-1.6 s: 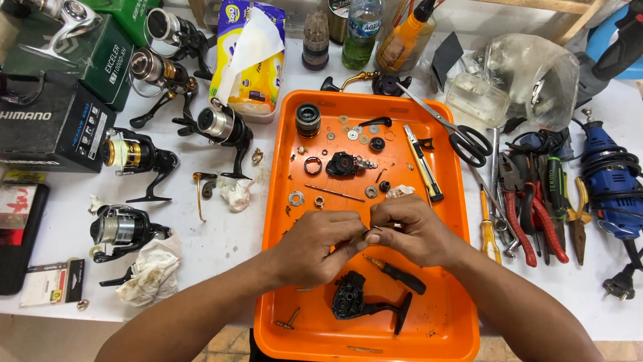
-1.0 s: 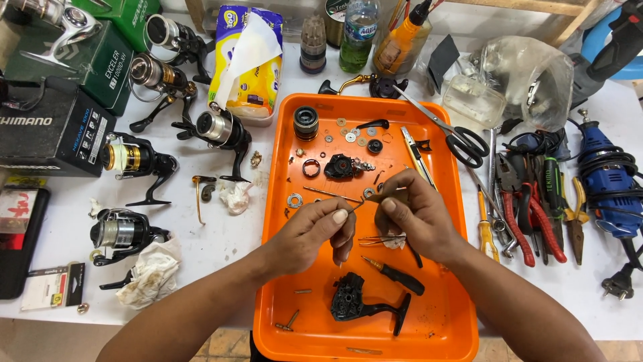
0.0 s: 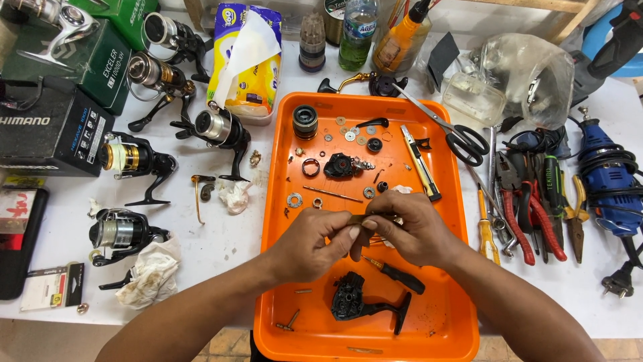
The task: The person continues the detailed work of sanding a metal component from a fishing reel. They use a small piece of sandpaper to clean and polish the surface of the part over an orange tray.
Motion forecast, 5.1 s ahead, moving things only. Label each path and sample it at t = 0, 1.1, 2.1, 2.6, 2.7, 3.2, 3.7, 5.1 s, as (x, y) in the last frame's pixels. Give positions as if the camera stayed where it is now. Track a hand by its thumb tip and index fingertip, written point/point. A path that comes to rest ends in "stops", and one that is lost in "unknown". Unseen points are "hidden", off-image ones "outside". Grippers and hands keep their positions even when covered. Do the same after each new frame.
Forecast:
thin metal pin: hidden hidden (361, 224) (360, 214) (357, 209) (361, 218) stops
small piece of sandpaper: (358, 218) (362, 211) (364, 215) (378, 208) (382, 196) (368, 216) (368, 219) (362, 210)
left hand: (355, 225)/(358, 251) (360, 226)/(357, 243) (359, 225)/(361, 254) (350, 217)/(351, 247) (349, 213)/(351, 241) (352, 219)/(350, 248) (356, 222)/(359, 247) (358, 226)/(356, 231)
right hand: (364, 219)/(360, 217) (366, 215)/(367, 223) (369, 218)/(360, 201) (384, 200)/(370, 196) (384, 206)/(372, 181) (375, 207)/(362, 205) (373, 209)/(362, 204) (364, 218)/(366, 223)

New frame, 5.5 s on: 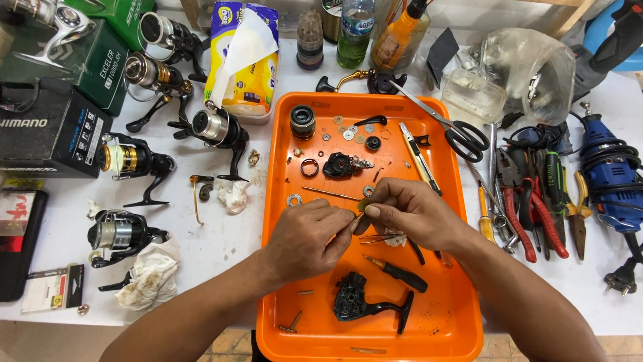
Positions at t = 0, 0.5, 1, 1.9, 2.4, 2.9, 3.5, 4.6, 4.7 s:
thin metal pin: (359, 215) (358, 214) (357, 216) (360, 237) (360, 228) (359, 235) (349, 209) hidden hidden
small piece of sandpaper: (364, 205) (367, 203) (365, 206) (374, 238) (371, 226) (370, 231) (359, 202) (351, 203) (351, 203)
left hand: (354, 222)/(354, 226) (349, 218)/(351, 217) (347, 217)/(342, 217) (350, 232)/(354, 230) (348, 227)/(354, 226) (350, 235)/(349, 242) (344, 213)/(337, 224) (351, 222)/(344, 222) (351, 222)/(345, 222)
right hand: (366, 209)/(364, 216) (368, 212)/(362, 207) (368, 209)/(363, 225) (382, 229)/(371, 252) (378, 226)/(368, 222) (369, 232)/(373, 249) (370, 208)/(351, 197) (356, 208)/(359, 215) (355, 209)/(359, 218)

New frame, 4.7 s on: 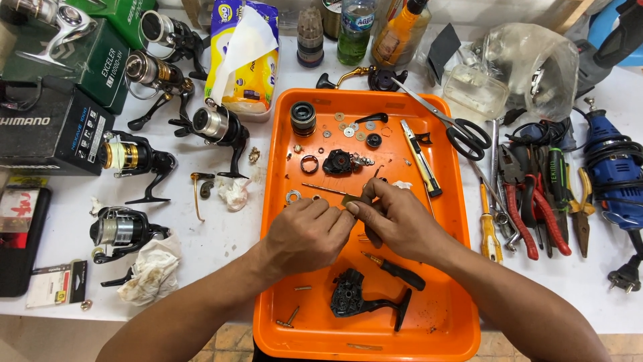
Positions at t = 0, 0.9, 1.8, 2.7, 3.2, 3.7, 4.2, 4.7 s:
thin metal pin: hidden hidden (351, 210) (359, 210) (356, 210) (363, 222) (358, 213) (352, 200)
small piece of sandpaper: (350, 200) (352, 200) (358, 203) (376, 184) (365, 204) (368, 204) (367, 207) (377, 190)
left hand: (350, 219)/(344, 219) (352, 219)/(346, 219) (345, 214)/(338, 214) (346, 217)/(347, 215) (348, 212)/(352, 223) (354, 223)/(352, 231) (350, 216)/(354, 229) (344, 200)/(350, 221)
right hand: (353, 206)/(357, 215) (355, 206)/(358, 212) (355, 207)/(358, 212) (382, 176)/(374, 191) (371, 208)/(360, 207) (373, 198)/(378, 232) (373, 205)/(362, 210) (387, 197)/(365, 184)

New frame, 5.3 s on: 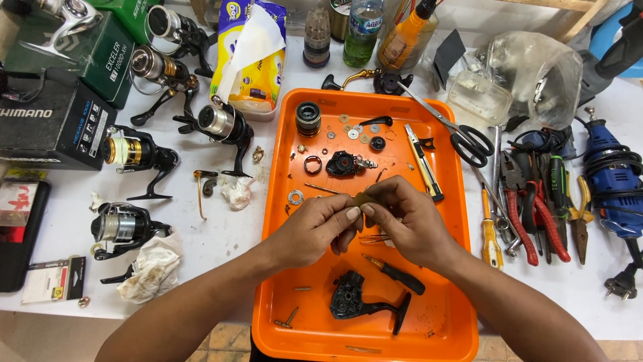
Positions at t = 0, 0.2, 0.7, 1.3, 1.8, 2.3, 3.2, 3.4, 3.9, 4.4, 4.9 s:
left hand: (354, 208)/(360, 232) (359, 213)/(363, 236) (360, 214)/(362, 235) (353, 204)/(361, 225) (356, 212)/(358, 237) (354, 209)/(358, 232) (354, 206)/(361, 228) (362, 217)/(365, 239) (366, 222)/(365, 244) (359, 209)/(362, 233) (359, 209)/(363, 233)
right hand: (366, 209)/(365, 197) (367, 206)/(365, 202) (366, 208)/(367, 210) (375, 197)/(362, 197) (365, 209)/(362, 205) (365, 205)/(363, 203) (364, 204)/(364, 203) (360, 208)/(364, 214) (365, 204)/(368, 212) stops

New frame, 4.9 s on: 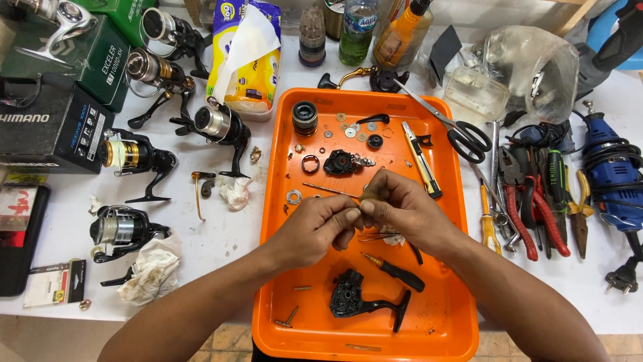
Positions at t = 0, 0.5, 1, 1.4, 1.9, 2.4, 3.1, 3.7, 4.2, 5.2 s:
thin metal pin: (359, 206) (361, 202) (356, 206) (353, 201) (350, 195) (350, 194) (351, 192) hidden hidden hidden
small piece of sandpaper: (369, 195) (372, 184) (363, 196) (358, 201) (363, 192) (359, 203) (383, 202) (358, 205) (364, 196) (358, 199)
left hand: (356, 208)/(360, 232) (354, 207)/(358, 231) (355, 208)/(355, 229) (360, 216)/(354, 226) (342, 198)/(346, 216) (351, 213)/(356, 214) (340, 197)/(343, 210) (346, 202)/(350, 208) (353, 204)/(356, 199) (351, 208)/(358, 210)
right hand: (363, 205)/(365, 206) (382, 177)/(368, 191) (370, 199)/(360, 193) (362, 205)/(368, 216) (371, 196)/(357, 190) (362, 203)/(361, 214) (385, 183)/(372, 196) (351, 214)/(351, 224) (360, 206)/(361, 223) (367, 202)/(363, 204)

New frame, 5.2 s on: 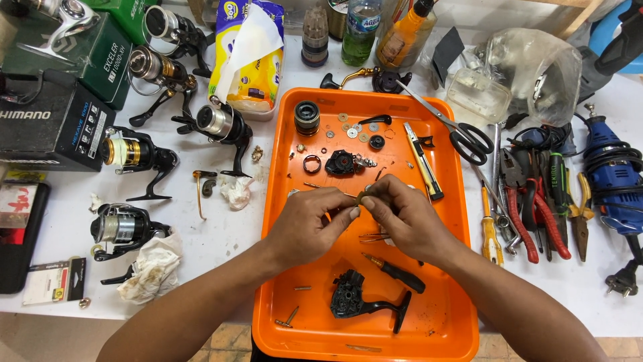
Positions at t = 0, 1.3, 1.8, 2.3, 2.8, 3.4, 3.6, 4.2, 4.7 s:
thin metal pin: hidden (358, 201) (358, 206) (360, 213) stops
small piece of sandpaper: (361, 198) (373, 200) (368, 204) (366, 210) (368, 211) stops
left hand: (354, 207)/(361, 209) (348, 203)/(350, 218) (350, 206)/(351, 222) (358, 211)/(357, 228) (358, 214)/(358, 230) stops
right hand: (370, 202)/(366, 203) (378, 199)/(366, 191) (370, 209)/(363, 196) (367, 212)/(362, 205) (369, 217)/(363, 210) (374, 208)/(368, 200) (369, 214)/(362, 199) stops

